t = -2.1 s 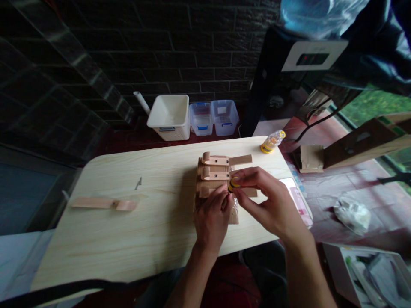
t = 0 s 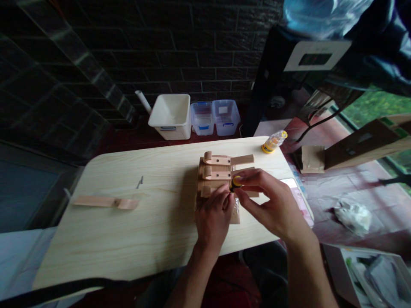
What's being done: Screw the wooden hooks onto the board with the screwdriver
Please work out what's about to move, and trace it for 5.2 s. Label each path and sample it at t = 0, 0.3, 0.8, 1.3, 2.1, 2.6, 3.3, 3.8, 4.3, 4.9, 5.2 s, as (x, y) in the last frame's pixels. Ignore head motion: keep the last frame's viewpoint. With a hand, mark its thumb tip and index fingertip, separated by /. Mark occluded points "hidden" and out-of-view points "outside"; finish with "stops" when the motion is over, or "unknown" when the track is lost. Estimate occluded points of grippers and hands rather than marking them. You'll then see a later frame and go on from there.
right hand: (237, 194)/(235, 188) (239, 194)/(236, 187) (241, 190)/(238, 181) (241, 190)/(238, 179) (242, 189)/(239, 184) stops

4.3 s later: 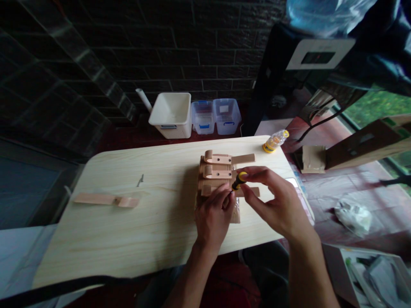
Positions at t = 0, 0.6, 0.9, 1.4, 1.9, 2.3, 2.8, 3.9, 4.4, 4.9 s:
right hand: (243, 188)/(239, 182) (243, 189)/(239, 183) (243, 190)/(239, 184) (242, 190)/(240, 186) (243, 191)/(242, 188) (244, 191)/(242, 188) (241, 194)/(240, 193) (240, 194)/(240, 195) (239, 194)/(236, 191) (245, 190)/(241, 186)

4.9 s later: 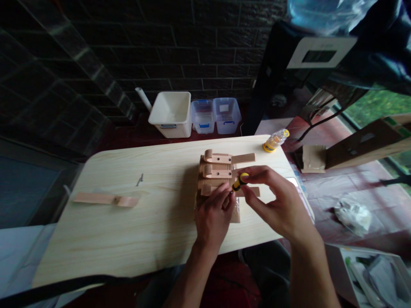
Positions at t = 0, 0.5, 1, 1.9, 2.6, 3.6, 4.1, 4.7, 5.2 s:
yellow and black screwdriver: (240, 181) (241, 181) (239, 183) (238, 186) (237, 187) stops
right hand: (245, 189)/(242, 186) (246, 189)/(244, 184) (243, 193)/(240, 191) (240, 197)/(238, 196) (242, 196)/(242, 199) (241, 199)/(232, 191) (240, 200)/(232, 191) stops

